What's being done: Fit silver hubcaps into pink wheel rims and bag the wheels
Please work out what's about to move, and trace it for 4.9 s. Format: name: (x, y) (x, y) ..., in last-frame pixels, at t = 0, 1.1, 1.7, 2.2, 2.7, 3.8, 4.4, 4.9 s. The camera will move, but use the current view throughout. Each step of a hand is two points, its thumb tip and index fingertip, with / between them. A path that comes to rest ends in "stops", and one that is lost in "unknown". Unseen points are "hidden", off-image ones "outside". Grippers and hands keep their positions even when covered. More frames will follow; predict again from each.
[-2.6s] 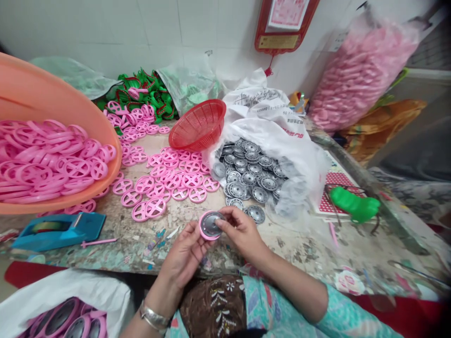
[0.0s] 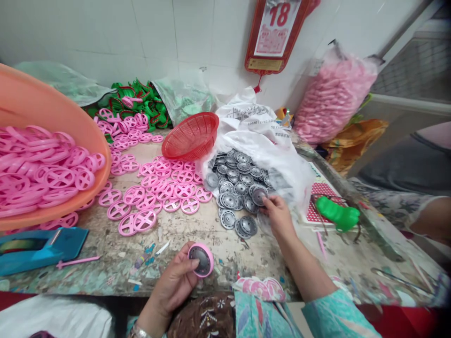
pink wheel rim: (200, 260) (204, 254) (204, 255) (205, 255) (201, 260) (207, 260) (209, 256) (205, 256)
silver hubcap: (259, 195) (253, 207) (256, 206) (292, 189) (265, 199) (181, 299) (191, 299) (197, 300)
left hand: (200, 260)/(196, 248) (197, 252)/(197, 243) (200, 259)/(198, 244) (203, 262)/(200, 245) (202, 262)/(201, 247) (198, 252)/(209, 246) (205, 259)/(212, 249) (199, 254)/(206, 246)
right hand: (265, 195)/(269, 197) (255, 203)/(254, 204) (258, 202)/(260, 203) (291, 192)/(296, 194) (266, 210)/(267, 208) (183, 307)/(182, 301) (196, 297)/(194, 291) (207, 314)/(197, 294)

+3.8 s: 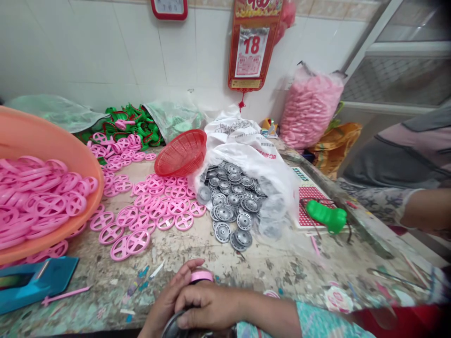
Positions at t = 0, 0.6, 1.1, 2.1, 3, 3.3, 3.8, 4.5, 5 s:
pink wheel rim: (202, 278) (203, 274) (199, 274) (190, 267) (192, 265) (191, 267) (190, 272) (194, 274) (193, 275)
silver hubcap: (175, 326) (184, 323) (191, 324) (186, 313) (187, 289) (188, 292) (186, 298) (191, 313) (192, 311)
left hand: (192, 271)/(204, 263) (199, 277)/(205, 265) (193, 273)/(200, 263) (191, 268)/(194, 265) (188, 268)/(194, 256) (191, 274)/(193, 257) (195, 281)/(193, 254) (192, 270)/(200, 263) (195, 274)/(199, 268)
right hand: (178, 334)/(177, 328) (189, 320)/(189, 314) (200, 337)/(191, 318) (196, 305)/(192, 291) (195, 285)/(193, 278) (195, 288)/(191, 281) (194, 297)/(192, 284) (196, 325)/(190, 311) (199, 318)/(195, 305)

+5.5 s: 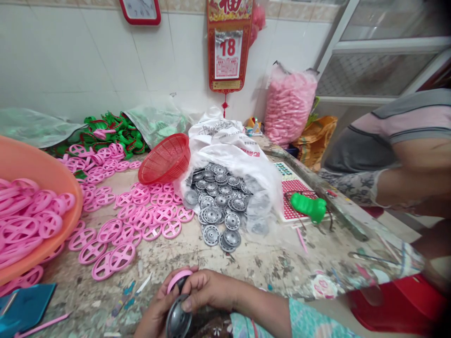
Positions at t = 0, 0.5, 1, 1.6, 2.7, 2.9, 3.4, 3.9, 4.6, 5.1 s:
pink wheel rim: (180, 283) (179, 278) (179, 278) (178, 278) (176, 286) (176, 287) (176, 285) (176, 283) (173, 278) (170, 282)
silver hubcap: (182, 284) (181, 279) (179, 280) (178, 280) (176, 287) (176, 288) (177, 286) (177, 284) (173, 279) (170, 283)
silver hubcap: (179, 316) (179, 309) (178, 318) (179, 316) (179, 331) (179, 330) (178, 327) stops
left hand: (182, 285)/(185, 268) (176, 277)/(181, 264) (174, 275)/(183, 268) (173, 273)/(181, 260) (181, 284)/(179, 270) (181, 283)/(179, 269) (179, 283)/(182, 272) (177, 280)/(182, 267) (172, 274)/(179, 263) (170, 276)/(178, 272)
right hand: (184, 313)/(184, 303) (184, 302)/(186, 293) (184, 312)/(183, 302) (184, 308)/(185, 299) (185, 328)/(182, 316) (185, 328)/(182, 316) (184, 322)/(182, 310) (184, 319)/(182, 309) (184, 327)/(181, 314) (183, 329)/(179, 315)

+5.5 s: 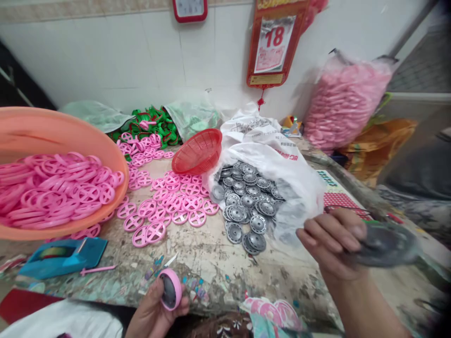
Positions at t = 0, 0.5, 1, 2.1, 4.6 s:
silver hubcap: (381, 244) (217, 287) (217, 285) (222, 282) hidden
pink wheel rim: hidden hidden hidden (204, 247) (196, 234)
pink wheel rim: hidden hidden hidden (222, 257) (215, 240)
pink wheel rim: hidden hidden hidden (213, 243) (205, 251)
right hand: (354, 228)/(328, 245) (217, 280)/(219, 285) (217, 275)/(214, 277) (220, 277)/(223, 281) (239, 232)/(232, 227)

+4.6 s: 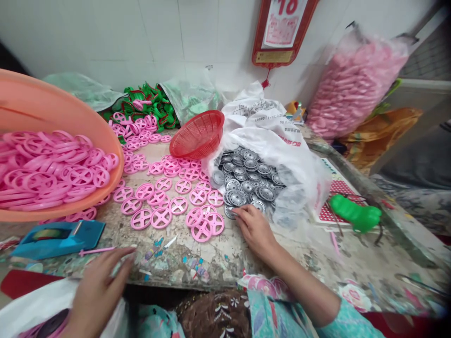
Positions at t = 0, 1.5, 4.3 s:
pink wheel rim: (195, 218) (207, 218) hidden
silver hubcap: (231, 211) (224, 220) hidden
right hand: (238, 217)/(231, 211) (228, 217)/(228, 216) (220, 243)/(215, 218)

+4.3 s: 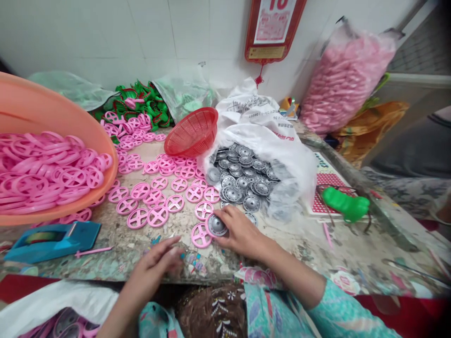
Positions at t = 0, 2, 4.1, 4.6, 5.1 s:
silver hubcap: hidden hidden hidden (232, 199) (234, 208)
left hand: (177, 249)/(178, 237) (153, 272)/(157, 260) unknown
right hand: (216, 238)/(211, 214) (247, 216)/(243, 211) (230, 199)/(231, 188) (231, 205)/(234, 190) (237, 206)/(235, 203)

